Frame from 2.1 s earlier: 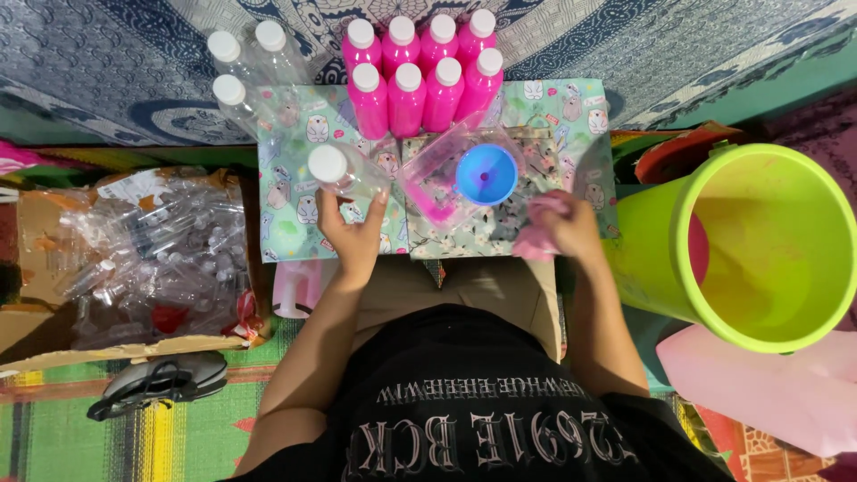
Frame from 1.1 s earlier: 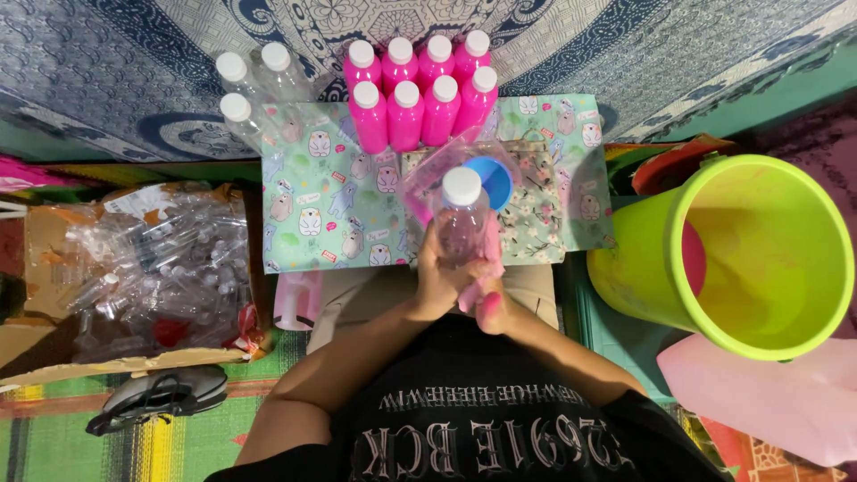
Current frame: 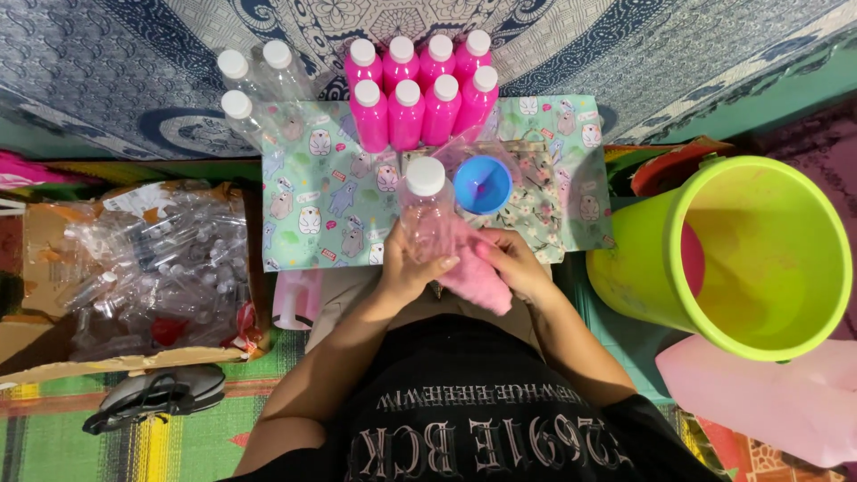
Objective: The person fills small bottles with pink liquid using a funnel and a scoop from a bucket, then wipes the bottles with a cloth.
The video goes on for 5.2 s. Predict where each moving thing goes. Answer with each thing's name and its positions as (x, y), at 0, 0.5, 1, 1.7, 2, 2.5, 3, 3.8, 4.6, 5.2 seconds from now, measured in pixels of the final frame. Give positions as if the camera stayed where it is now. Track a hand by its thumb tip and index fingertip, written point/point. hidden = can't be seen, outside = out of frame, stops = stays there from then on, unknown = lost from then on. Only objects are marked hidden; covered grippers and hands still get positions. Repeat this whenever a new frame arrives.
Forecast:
clear plastic bottle: (427, 218) (446, 208) (463, 195) (498, 205) (475, 202) (486, 193) (427, 203) (478, 251) (481, 251) (477, 232)
white bottle cap: (424, 175) (449, 165) (466, 151) (524, 169) (478, 164) (492, 158) (415, 166) (526, 236) (528, 240) (572, 195)
pink and green cloth: (475, 272) (479, 240) (474, 251) (531, 226) (473, 226) (489, 220) (485, 235) (452, 267) (459, 284) (448, 283)
left hand: (455, 257)/(440, 214) (472, 249)/(423, 186) (455, 244)/(444, 179) (505, 255)/(475, 187) (464, 226)/(454, 175) (489, 235)/(466, 181) (475, 226)/(445, 188) (485, 298)/(470, 221) (480, 295)/(469, 227) (470, 263)/(464, 229)
right hand: (478, 244)/(474, 258) (476, 257)/(470, 243) (452, 254)/(501, 200) (496, 236)/(506, 216) (449, 237)/(485, 195) (495, 214)/(472, 222) (465, 238)/(456, 235) (507, 237)/(522, 230) (522, 252)/(523, 233) (558, 198)/(578, 185)

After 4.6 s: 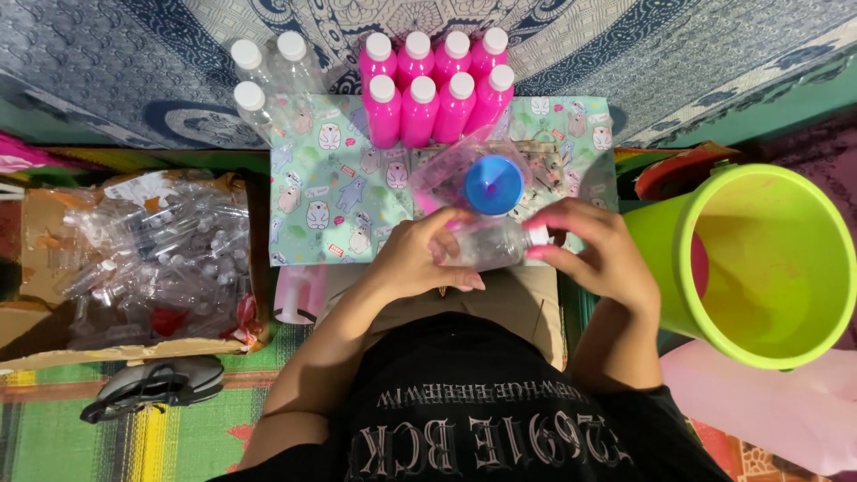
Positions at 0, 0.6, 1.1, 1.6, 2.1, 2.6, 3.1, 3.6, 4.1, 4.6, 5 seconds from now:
clear plastic bottle: (485, 245) (481, 225) (468, 208) (446, 192) (447, 200) (433, 208) (459, 209) (463, 226) (453, 239) (446, 235) (443, 239)
white bottle cap: (537, 236) (579, 190) (552, 215) (550, 209) stops
pink and green cloth: (462, 278) (450, 277) (452, 269) (463, 263) (478, 243) (466, 263) (522, 247) (526, 232) (519, 263) (508, 255) (502, 262)
left hand: (483, 289)/(473, 220) (474, 257)/(468, 222) (466, 243)/(464, 210) (451, 226)/(456, 196) (449, 238)/(452, 203) (430, 253)/(445, 205) (464, 247)/(462, 212) (457, 263)/(447, 208) (447, 272)/(444, 215) (436, 254)/(437, 202) (441, 266)/(441, 213)
right hand: (528, 248)/(529, 228) (563, 193)/(584, 180) (536, 220)/(548, 219) (476, 261)/(478, 248) (515, 239)/(513, 237) (488, 252)/(474, 256) (569, 206)/(553, 212) (525, 240)/(504, 225) (523, 248)/(501, 242) (510, 252)/(502, 237) (495, 244)/(510, 233)

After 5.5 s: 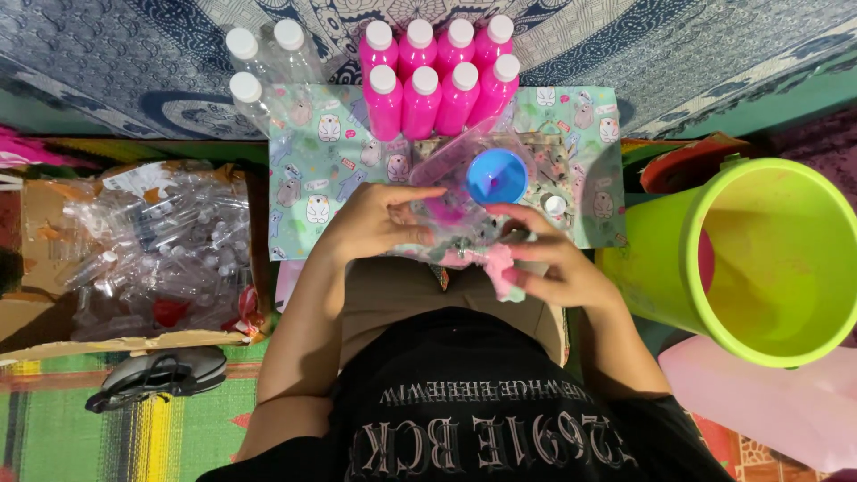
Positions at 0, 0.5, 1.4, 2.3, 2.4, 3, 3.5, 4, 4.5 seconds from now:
clear plastic bottle: (439, 241) (429, 241) (428, 240) (413, 207) (413, 202) (421, 203) (437, 207) (421, 189) (459, 148)
pink and green cloth: (498, 268) (484, 257) (490, 275) (457, 263) (460, 267) (458, 271) (480, 294) (465, 264) (482, 238)
left hand: (436, 240)/(439, 194) (431, 221)/(430, 187) (437, 205)/(442, 183) (400, 172)/(400, 161) (402, 178)/(402, 162) (442, 215)/(442, 164) (433, 247)/(490, 171) (445, 202)/(438, 162) (456, 175)/(433, 129)
right hand: (508, 274)/(494, 267) (474, 266)/(479, 255) (471, 283)/(490, 283) (442, 272)/(450, 234) (444, 278)/(450, 236) (435, 304)/(433, 242) (494, 321)/(494, 341) (456, 285)/(437, 230) (480, 253)/(466, 259)

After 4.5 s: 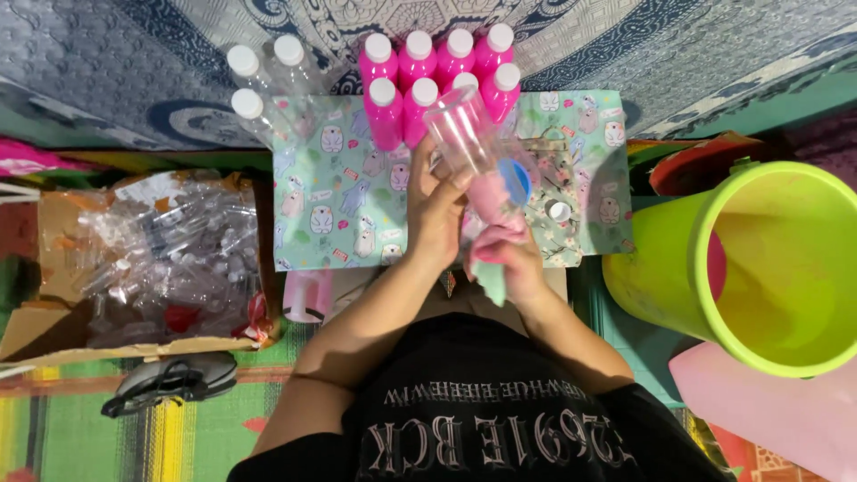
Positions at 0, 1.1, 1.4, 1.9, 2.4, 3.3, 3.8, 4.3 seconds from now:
clear plastic bottle: (469, 147) (393, 161) (411, 196) (419, 196) (418, 197) (413, 178) (408, 182) (406, 195)
pink and green cloth: (491, 238) (534, 225) (465, 192) (499, 132) (471, 166) (458, 213) (455, 220) (457, 220)
left hand: (465, 175)/(443, 129) (366, 160)/(350, 115) (475, 201)/(422, 155) (413, 218)/(455, 177) (484, 208)/(449, 162) (454, 219)/(443, 159) (448, 216)/(433, 160) (467, 217)/(445, 164)
right hand: (489, 253)/(475, 260) (536, 240)/(521, 225) (442, 225)/(505, 131) (496, 162)/(496, 148) (489, 200)/(475, 155) (478, 170)/(448, 170) (466, 168)/(455, 203) (474, 171)/(443, 188)

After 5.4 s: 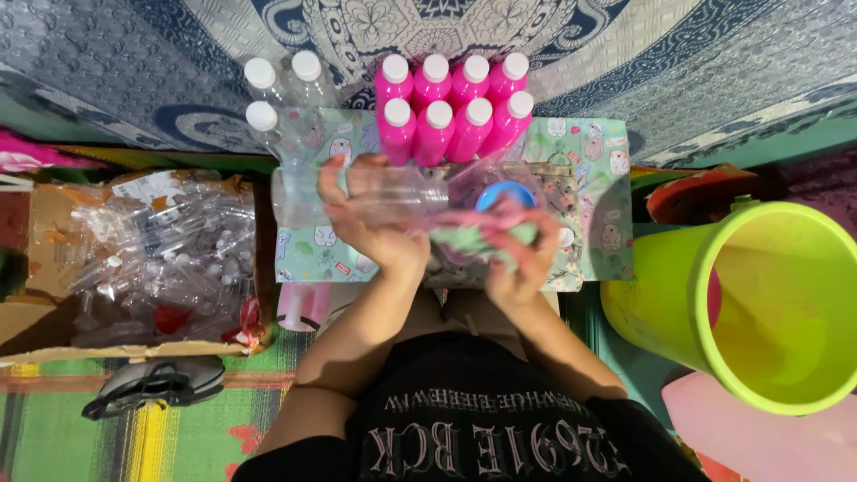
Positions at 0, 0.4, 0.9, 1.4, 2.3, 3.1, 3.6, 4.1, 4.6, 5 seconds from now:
clear plastic bottle: (359, 197) (366, 194) (418, 188) (434, 185) (481, 179) (482, 185) (468, 188) (468, 227) (373, 205) (389, 206)
pink and green cloth: (485, 230) (556, 225) (624, 237) (652, 270) (657, 269) (653, 228) (543, 222) (501, 278) (647, 219) (602, 226)
left hand: (320, 208)/(330, 160) (328, 202)/(339, 151) (385, 187)/(394, 137) (403, 184)/(414, 133) (461, 181)/(473, 129) (477, 190)/(479, 138) (508, 222)/(475, 142) (488, 258)/(458, 180) (358, 220)/(373, 160) (356, 224)/(386, 175)
right hand: (493, 257)/(478, 227) (582, 247)/(585, 201) (658, 245)/(652, 213) (665, 253)/(648, 228) (702, 253)/(685, 252) (679, 245)/(688, 214) (527, 250)/(545, 207) (508, 231)/(502, 227) (681, 199)/(667, 204) (604, 199)/(624, 181)

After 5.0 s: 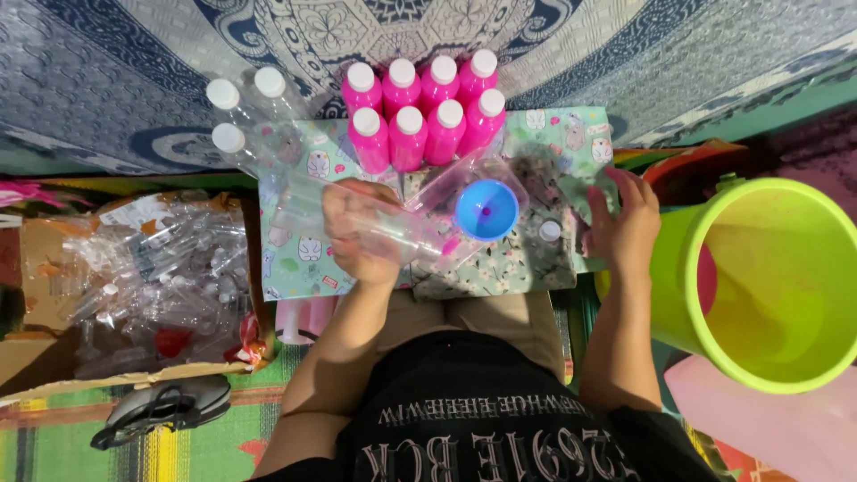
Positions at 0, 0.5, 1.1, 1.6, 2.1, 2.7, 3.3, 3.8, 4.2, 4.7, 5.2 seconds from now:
clear plastic bottle: (364, 221) (395, 220) (427, 214) (441, 223) (433, 216) (434, 219) (424, 199) (406, 213) (420, 213) (435, 210) (433, 213)
blue funnel: (486, 210) (486, 210) (486, 210) (486, 210) (486, 210) (486, 210) (486, 210) (486, 210) (488, 203) (533, 182) hidden
left hand: (331, 242)/(360, 189) (362, 246)/(397, 188) (421, 250)/(404, 181) (435, 254)/(427, 194) (420, 236)/(416, 181) (460, 252)/(445, 196) (430, 223)/(411, 174) (430, 237)/(397, 207) (443, 233)/(407, 195) (449, 229)/(422, 193) (453, 225)/(429, 195)
right hand: (590, 191)/(608, 171) (448, 256)/(464, 217) (495, 229)/(523, 195) (470, 267)/(454, 248) (473, 249)/(472, 239) (472, 237)/(477, 230) (513, 190)/(530, 189) (511, 184)/(520, 172) (512, 184)/(522, 183) (556, 151)/(563, 156) (506, 164)/(520, 171)

